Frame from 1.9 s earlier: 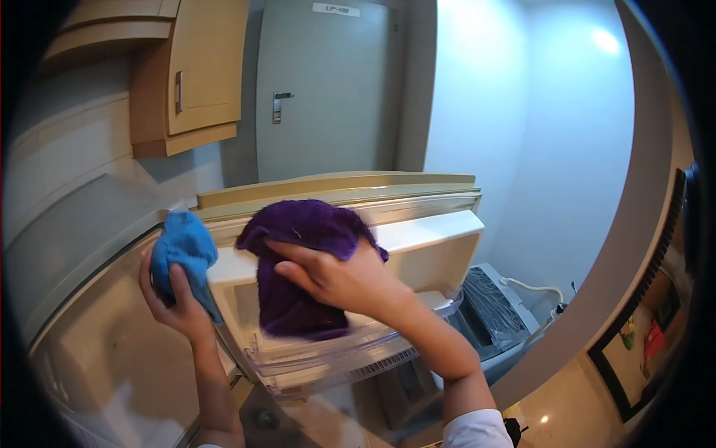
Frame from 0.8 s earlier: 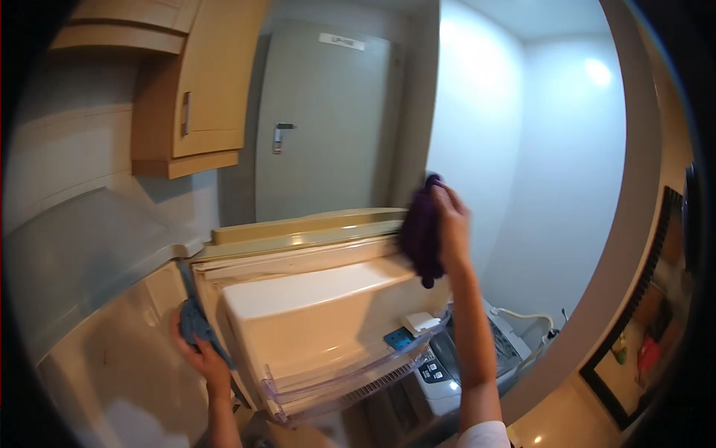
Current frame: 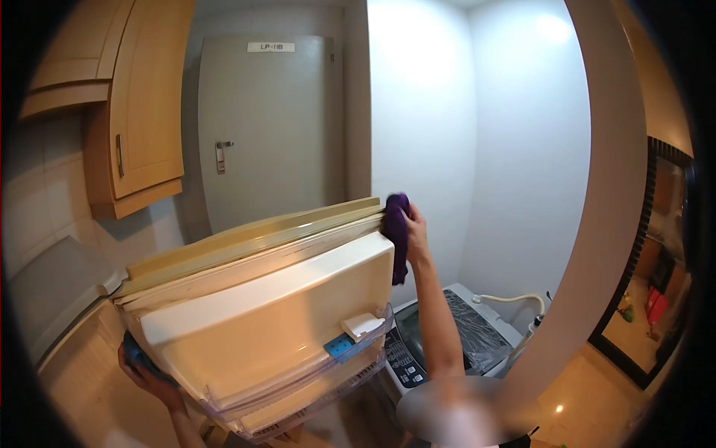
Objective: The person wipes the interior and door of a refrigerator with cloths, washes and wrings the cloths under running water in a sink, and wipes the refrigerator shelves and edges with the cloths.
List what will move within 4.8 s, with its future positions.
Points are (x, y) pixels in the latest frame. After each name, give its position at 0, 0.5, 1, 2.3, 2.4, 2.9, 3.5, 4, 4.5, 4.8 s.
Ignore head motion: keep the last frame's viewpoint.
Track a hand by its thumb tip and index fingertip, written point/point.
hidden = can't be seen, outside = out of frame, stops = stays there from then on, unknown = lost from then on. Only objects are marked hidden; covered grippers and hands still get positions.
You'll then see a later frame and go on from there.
blue cloth: (138, 355) (135, 353) (147, 364) (122, 347) (142, 344) (167, 381) (211, 422) (195, 410) (149, 360) (201, 415)
purple cloth: (396, 233) (387, 228) (402, 263) (162, 357) (182, 364) (315, 332) (356, 364) (334, 379) (290, 381) (252, 393)
cream refrigerator door with clear racks: (272, 320) (280, 316) (279, 323) (288, 312) stops
left hand: (133, 358)/(122, 341) (130, 358)/(122, 343) (147, 368)/(150, 349) (134, 357)/(109, 337) (160, 358)/(130, 341) (180, 379)/(151, 370) (221, 423)/(199, 418) (200, 413)/(184, 402) (159, 371)/(139, 354) (209, 422)/(194, 412)
right hand: (395, 209)/(391, 198) (372, 204)/(373, 197) (403, 250)/(388, 246) (149, 335)/(156, 316) (174, 336)/(177, 318) (321, 293)/(332, 269) (375, 323)/(382, 298) (346, 350)/(351, 331) (286, 360)/(292, 339) (238, 370)/(248, 361)

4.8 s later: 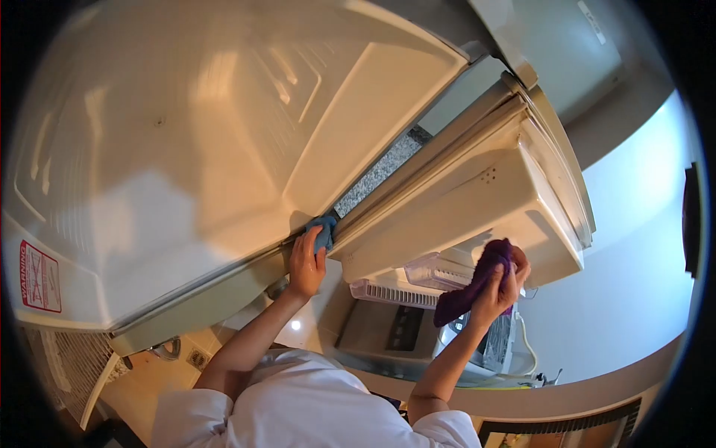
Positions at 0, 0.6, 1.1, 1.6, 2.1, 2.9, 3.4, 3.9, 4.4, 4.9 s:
blue cloth: (322, 233) (391, 169) (499, 115) (343, 228) (498, 137) (331, 282) (360, 232) (305, 299) (215, 290) (212, 295)
purple cloth: (478, 281) (468, 287) (468, 289) (471, 292) (467, 290) (461, 289) (458, 291) (461, 287) (458, 288) (465, 295)
cream refrigerator door with clear racks: (486, 213) (485, 215) (487, 218) (487, 221) (488, 213) (484, 208) (483, 206) (474, 208) stops
left hand: (321, 244)/(318, 225) (388, 180)/(392, 149) (498, 147)/(507, 87) (350, 237)/(338, 205) (508, 174)/(524, 120) (334, 272)/(324, 259) (370, 253)/(357, 225) (316, 294)/(300, 270) (218, 308)/(219, 283) (223, 302)/(219, 283)
right hand: (499, 259)/(501, 253) (472, 261)/(474, 262) (470, 265)/(472, 266) (468, 266)/(471, 265) (466, 266)/(468, 265) (467, 263)/(467, 262) (466, 264)/(466, 261) (465, 263)/(466, 259) (462, 266)/(464, 256) (460, 267)/(465, 260)

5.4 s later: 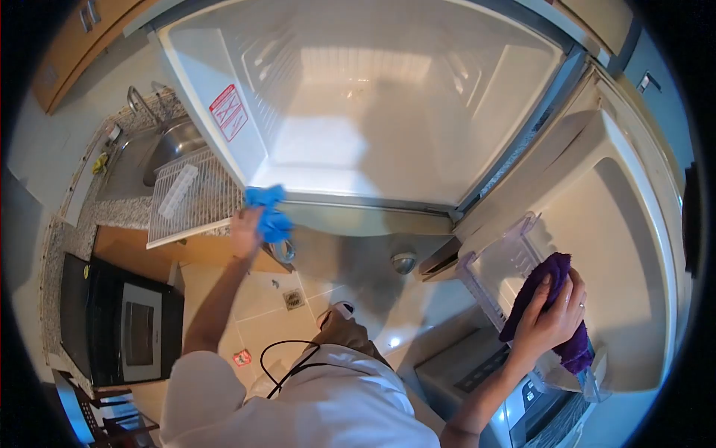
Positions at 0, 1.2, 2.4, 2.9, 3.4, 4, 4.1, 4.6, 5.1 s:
blue cloth: (270, 213) (354, 240) (195, 165) (251, 200) (418, 205) (458, 166) (457, 197) (553, 298) (537, 291)
purple cloth: (547, 306) (534, 336) (529, 332) (530, 330) (525, 334) outside outside outside outside
cream refrigerator door with clear racks: (594, 255) (591, 260) (586, 262) (587, 263) (590, 277) (589, 295) stops
left hand: (257, 226)/(263, 205) (338, 211)/(350, 198) (204, 164)/(185, 144) (247, 183)/(236, 170) (440, 197)/(438, 195) (467, 178)/(465, 154) (466, 209)/(465, 193) (548, 314)/(560, 273) (546, 289)/(550, 259)
right hand: (549, 272)/(563, 266) (544, 315)/(563, 304) (542, 315)/(561, 306) (540, 318)/(560, 308) (530, 320)/(552, 308) outside outside outside outside

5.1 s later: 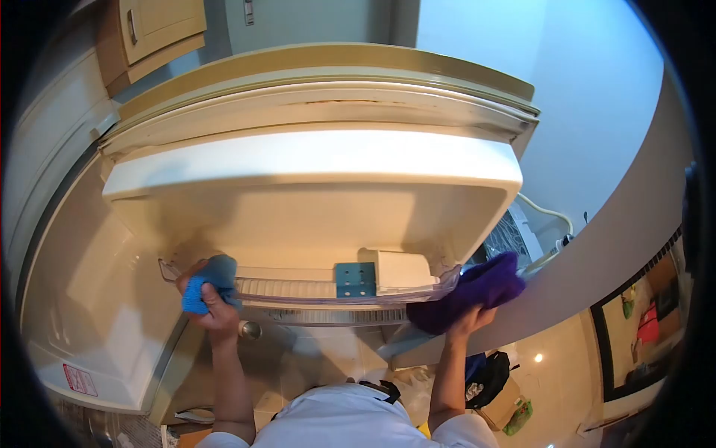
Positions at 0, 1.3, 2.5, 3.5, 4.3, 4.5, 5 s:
blue cloth: (211, 284) (269, 318) (273, 326) (317, 335) (364, 353) (359, 354) (356, 355)
purple cloth: (471, 293) (332, 324) (391, 273) (427, 283) (551, 236) (490, 289) (507, 284)
cream refrigerator door with clear racks: (319, 211) (301, 217) (291, 203) (325, 194) (315, 213) (308, 214) (298, 216)
left hand: (201, 282)/(201, 259) (263, 312)/(249, 305) (270, 319)/(255, 306) (318, 319)/(308, 308) (358, 331)/(351, 326) (352, 332)/(344, 328) (346, 333)/(339, 329)
right hand: (476, 291)/(488, 274) (313, 308)/(317, 290) (386, 273)/(392, 273) (438, 277)/(444, 260) (541, 252)/(559, 201) (475, 299)/(493, 269) (477, 306)/(499, 270)

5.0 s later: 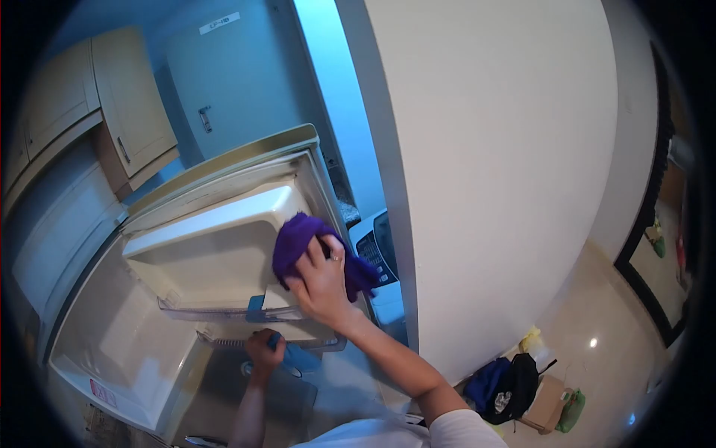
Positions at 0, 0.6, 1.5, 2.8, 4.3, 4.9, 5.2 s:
blue cloth: (294, 356) (291, 360) (285, 373) (287, 366) (285, 369) (287, 366) (289, 363)
purple cloth: (314, 252) (336, 238) (335, 242) (332, 294) (363, 280) (321, 306) (353, 355)
cream refrigerator door with clear racks: (229, 254) (229, 260) (234, 264) (235, 254) (251, 254) (250, 251) (256, 249)
left hand: (282, 336)/(276, 334) (278, 343)/(273, 341) (275, 353)/(268, 348) (276, 347)/(270, 344) (276, 354)/(271, 349) (278, 349)/(273, 346) (281, 346)/(276, 343)
right hand: (288, 269)/(292, 241) (318, 250)/(327, 226) (320, 224)/(325, 207) (311, 314)/(323, 282) (350, 288)/(350, 272) (312, 319)/(316, 299) (353, 347)/(356, 340)

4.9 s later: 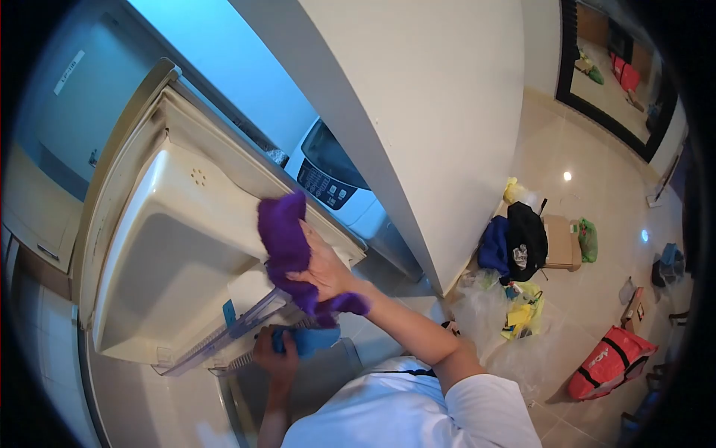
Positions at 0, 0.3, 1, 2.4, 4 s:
blue cloth: (305, 340) (306, 336) (301, 331) (262, 359) (252, 352)
purple cloth: (291, 250) (361, 285) (366, 291) (339, 285) (225, 341)
cream refrigerator door with clear racks: (192, 246) (196, 240) (198, 239) (195, 243) (186, 278)
left hand: (285, 329)/(278, 330) (285, 325)/(279, 324) (296, 328)/(276, 316) (259, 364)/(248, 350) (242, 357)/(235, 354)
right hand: (290, 270)/(281, 245) (355, 277)/(354, 268) (377, 266)/(362, 260) (282, 287)/(272, 264) (221, 324)/(217, 304)

